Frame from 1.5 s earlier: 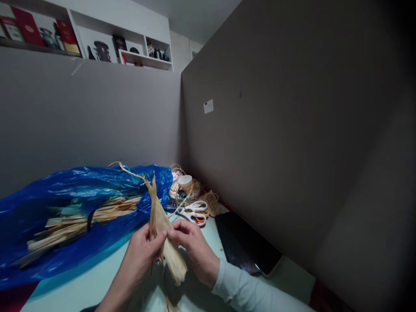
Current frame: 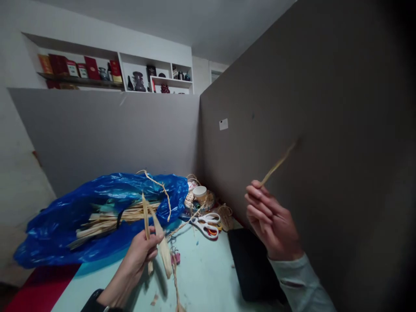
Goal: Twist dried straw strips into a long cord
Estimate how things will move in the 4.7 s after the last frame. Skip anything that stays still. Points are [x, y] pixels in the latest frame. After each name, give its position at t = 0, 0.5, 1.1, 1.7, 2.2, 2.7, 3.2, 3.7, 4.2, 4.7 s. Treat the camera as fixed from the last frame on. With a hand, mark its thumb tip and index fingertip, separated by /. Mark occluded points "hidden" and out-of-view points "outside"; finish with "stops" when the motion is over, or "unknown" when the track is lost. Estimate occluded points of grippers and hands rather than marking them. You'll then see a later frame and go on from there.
twisted straw cord: [176, 284] [176, 284] [176, 284] [176, 284] [177, 297] [177, 280] [173, 279] stops
wide dried straw strip: [162, 243] [214, 268] [221, 251] [227, 237] stops
thin dried straw strip: [274, 168] [216, 206] [223, 213] [205, 258] [183, 291] [191, 281] [188, 283] [189, 284] [189, 281] [186, 279]
narrow pointed straw strip: [147, 231] [197, 234] [213, 235] [229, 237] stops
left hand: [169, 233]/[161, 234] [221, 243]/[211, 242] [216, 221]/[212, 216] [175, 264]/[172, 259] [176, 306]/outside [181, 295]/[179, 295] [181, 287]/[177, 299] [181, 290]/[176, 298] [182, 293]/[179, 300] [177, 287]/[177, 304]
right hand: [254, 194]/[256, 192] [208, 220]/[213, 224] [223, 222]/[219, 224] [191, 254]/[190, 264] outside [183, 307]/[188, 310] [178, 311]/[188, 311] [178, 309]/outside [181, 294]/outside [183, 296]/[181, 311]

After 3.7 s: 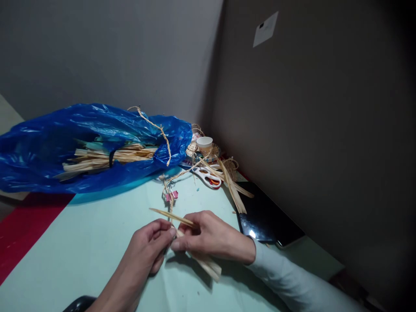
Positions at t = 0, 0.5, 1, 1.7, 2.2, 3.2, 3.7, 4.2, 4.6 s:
thin dried straw strip: [188, 223] [190, 220] [187, 219] [183, 227] [191, 214] [169, 251] [190, 218] [184, 209] [181, 222]
right hand: [177, 242]/[186, 247] [181, 231]/[187, 250] [183, 233]/[180, 245] [176, 233]/[178, 235] [184, 233]/[183, 230] [181, 257]/[173, 250] [177, 238]/[180, 233] [184, 220]/[187, 228] [188, 221]/[187, 240]

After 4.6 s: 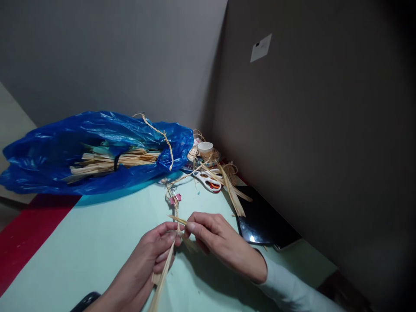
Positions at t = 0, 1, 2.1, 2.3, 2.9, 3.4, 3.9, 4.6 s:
thin dried straw strip: [184, 223] [186, 227] [183, 232] [185, 233] [188, 232] hidden hidden outside
left hand: [183, 231]/[182, 230] [186, 228]/[175, 208] [178, 221]/[179, 224] [182, 221]/[181, 224] [177, 223]/[182, 235] [186, 233]/[174, 223] [175, 235]/[174, 227] [178, 251]/[177, 257]
right hand: [190, 222]/[189, 240] [187, 226]/[188, 236] [184, 232]/[186, 237] [184, 230]/[185, 233] [188, 229]/[186, 234] [186, 233]/[185, 238] [177, 235]/[179, 240] [182, 237]/[178, 241]

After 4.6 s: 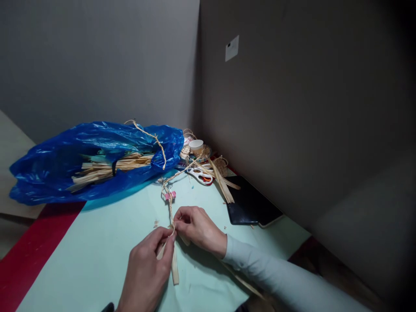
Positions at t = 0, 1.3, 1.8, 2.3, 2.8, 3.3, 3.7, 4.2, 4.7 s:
twisted straw cord: [171, 217] [173, 210] [173, 209] [173, 211] [172, 210] [174, 209] [177, 212] [175, 212] [178, 209]
thin dried straw strip: [237, 276] [224, 261] [227, 262] [231, 264] [176, 265] [175, 257] [180, 261] [175, 262] [169, 263]
right hand: [177, 225]/[175, 229] [179, 222]/[176, 225] [182, 222]/[183, 226] [182, 238]/[175, 233] [182, 217]/[182, 217] [181, 222]/[182, 229] [183, 221]/[181, 227] [181, 223]/[177, 230] [180, 221]/[177, 230]

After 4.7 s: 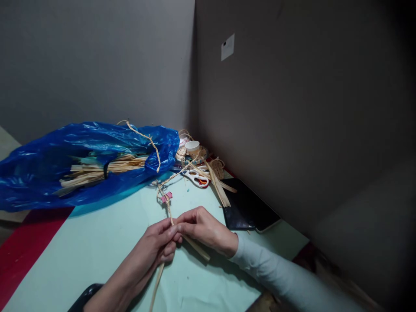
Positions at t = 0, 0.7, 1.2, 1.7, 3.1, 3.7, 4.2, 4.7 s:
wide dried straw strip: [218, 185] [218, 185] [218, 186] [223, 182] [184, 241] [187, 255] [188, 267] [184, 285]
thin dried straw strip: [159, 276] hidden hidden hidden [153, 284] [153, 282] [148, 290] [144, 290]
left hand: [184, 225]/[183, 230] [178, 224]/[173, 244] unknown
right hand: [171, 229]/[169, 239] [183, 219]/[184, 224] [216, 173]/[215, 174] [216, 168]/[212, 169] [192, 242]/[184, 244] [195, 254]/[190, 257] [187, 267]/[177, 260] [183, 227]/[184, 222]

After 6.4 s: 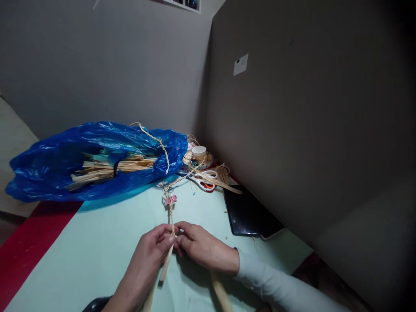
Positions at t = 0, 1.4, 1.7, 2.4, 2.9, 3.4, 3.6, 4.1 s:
wide dried straw strip: [216, 282] [210, 269] [212, 270] [209, 276] [212, 278] [222, 279] [218, 272] [208, 257]
thin dried straw strip: [150, 299] [200, 267] [202, 268] [197, 272] [197, 274] [203, 279] [197, 284] [182, 298]
left hand: [180, 235]/[177, 234] [169, 242]/[170, 238] [189, 232]/[183, 247] [182, 231]/[175, 239] [179, 230]/[173, 240] stops
right hand: [177, 239]/[173, 243] [181, 236]/[182, 239] [181, 237]/[181, 242] [184, 233]/[184, 240] [179, 236]/[182, 247] [185, 238]/[188, 245] [183, 251]/[180, 251] [179, 234]/[180, 241]

